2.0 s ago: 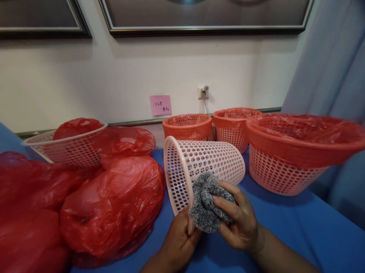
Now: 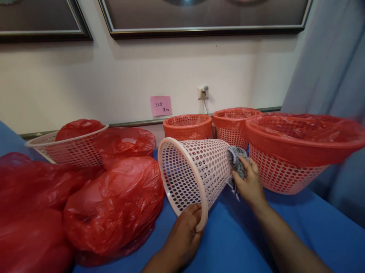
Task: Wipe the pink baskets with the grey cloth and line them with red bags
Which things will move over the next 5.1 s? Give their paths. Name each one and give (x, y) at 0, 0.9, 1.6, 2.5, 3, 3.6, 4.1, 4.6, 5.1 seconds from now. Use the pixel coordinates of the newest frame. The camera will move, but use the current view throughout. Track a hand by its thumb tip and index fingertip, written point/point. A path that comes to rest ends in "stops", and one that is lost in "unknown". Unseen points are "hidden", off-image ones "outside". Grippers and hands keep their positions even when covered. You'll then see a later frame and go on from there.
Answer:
grey cloth: (237, 164) (241, 162) (238, 164) (212, 187) (221, 178) (240, 164) (224, 170) (213, 191) (224, 170)
left hand: (203, 225)/(215, 208) (206, 224)/(215, 206) (203, 223)/(215, 206) (201, 220)/(206, 199) (201, 222)/(210, 203) (197, 216)/(202, 198) (200, 217)/(206, 198) (198, 224)/(212, 207) (198, 216)/(206, 202)
right hand: (233, 170)/(238, 157) (238, 170)/(244, 155) (237, 170)/(240, 157) (226, 201)/(215, 187) (227, 191)/(222, 176) (236, 168)/(240, 156) (228, 185)/(227, 170) (222, 205)/(215, 191) (229, 184)/(227, 169)

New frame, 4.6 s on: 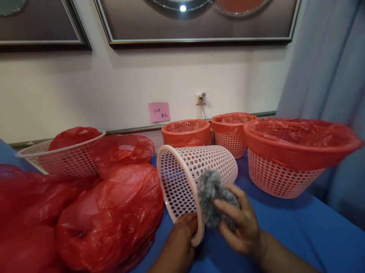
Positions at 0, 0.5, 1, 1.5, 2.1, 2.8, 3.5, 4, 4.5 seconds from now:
grey cloth: (216, 199) (226, 176) (215, 211) (230, 176) (214, 206) (243, 173) (224, 182) (232, 183) (219, 203)
left hand: (201, 234)/(215, 215) (201, 226)/(208, 210) unknown
right hand: (226, 213)/(218, 198) (231, 190)/(228, 175) (229, 228)/(218, 219) (233, 188)/(231, 174) (227, 224)/(217, 215) (240, 173)/(244, 162) (229, 195)/(227, 179) (233, 199)/(234, 182) (231, 224)/(224, 207)

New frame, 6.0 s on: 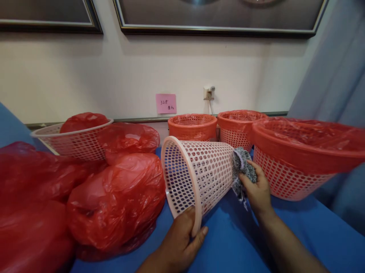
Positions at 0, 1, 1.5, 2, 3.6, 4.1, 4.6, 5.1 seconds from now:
pink perforated basket: (198, 176) (200, 176) (201, 172) (201, 178) (205, 172) (205, 168) (204, 177) (203, 175)
grey cloth: (242, 171) (247, 170) (208, 208) (248, 170) (249, 165) (237, 168) (220, 191) (233, 174)
left hand: (206, 230)/(211, 207) (205, 231)/(212, 208) (210, 231)/(212, 211) (202, 235)/(215, 216) (206, 218)/(219, 205) (200, 211)/(210, 201) (205, 248)/(206, 200) (192, 213)/(201, 198)
right hand: (240, 174)/(244, 162) (246, 170)/(252, 160) (224, 230)/(211, 219) (247, 169)/(253, 158) (249, 169)/(250, 157) (241, 179)/(238, 164) (234, 209)/(225, 198) (238, 187)/(235, 172)

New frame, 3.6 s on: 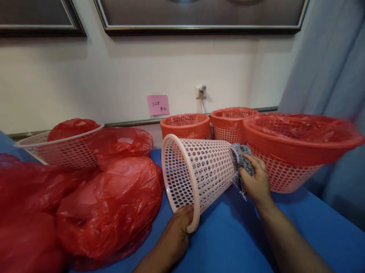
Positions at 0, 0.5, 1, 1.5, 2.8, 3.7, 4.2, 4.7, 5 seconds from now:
pink perforated basket: (198, 173) (198, 169) (197, 178) (195, 176) (196, 170) (200, 170) (192, 177) (191, 174) (191, 172)
grey cloth: (241, 163) (229, 167) (211, 191) (224, 174) (201, 204) (215, 187) (252, 182) (250, 187) (249, 191)
left hand: (200, 218)/(212, 205) (194, 212)/(204, 201) (199, 249)/(200, 201) (184, 215)/(194, 199) (203, 224)/(204, 208) (192, 222)/(198, 219) (151, 169)/(152, 170) (214, 173)/(211, 158) (214, 169)/(210, 157)
right hand: (241, 166)/(242, 155) (233, 177)/(230, 163) (226, 208)/(215, 198) (230, 185)/(226, 171) (221, 223)/(203, 216) (226, 202)/(216, 192) (252, 182)/(253, 170) unknown

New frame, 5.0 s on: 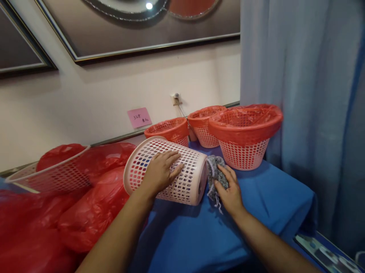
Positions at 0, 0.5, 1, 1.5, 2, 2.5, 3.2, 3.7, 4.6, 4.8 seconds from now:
pink perforated basket: (167, 171) (164, 172) (164, 171) (163, 171) (163, 171) (162, 172) (162, 172) (161, 173) (155, 178) (157, 178)
grey cloth: (216, 175) (213, 173) (214, 173) (210, 203) (206, 198) (206, 181) (208, 197) (209, 194) (204, 186) (198, 208)
left hand: (183, 164)/(182, 156) (180, 168)/(180, 158) (180, 168)/(180, 159) (180, 167)/(179, 159) (179, 169)/(179, 159) (179, 168)/(179, 160) (178, 169)/(177, 160) (176, 171)/(177, 161) (153, 186)/(152, 186) (154, 185)/(153, 186)
right hand: (216, 181)/(217, 167) (213, 176)/(213, 164) (214, 178)/(212, 166) (213, 207)/(203, 196) (211, 204)/(206, 188) (210, 187)/(209, 172) (208, 192)/(205, 180) (209, 191)/(204, 181) (206, 192)/(207, 175) (202, 209)/(197, 193)

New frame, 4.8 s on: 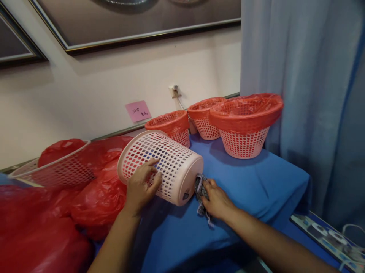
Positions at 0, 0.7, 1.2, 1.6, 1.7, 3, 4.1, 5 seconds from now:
pink perforated basket: (161, 167) (159, 167) (158, 165) stops
grey cloth: (201, 194) (207, 181) (207, 171) (205, 169) (206, 158) (201, 169) (197, 179) (210, 177)
left hand: (159, 174)/(158, 175) (161, 174)/(161, 175) (164, 172)/(164, 174) (169, 170)/(167, 170) (169, 170)/(167, 171) (165, 184)/(166, 184) (158, 188)/(159, 188) (140, 185)/(131, 178)
right hand: (205, 195)/(200, 181) (208, 183)/(205, 170) (208, 174)/(206, 161) (206, 168)/(204, 158) (205, 163)/(204, 152) (204, 171)/(200, 161) (200, 185)/(197, 169) (209, 177)/(207, 168)

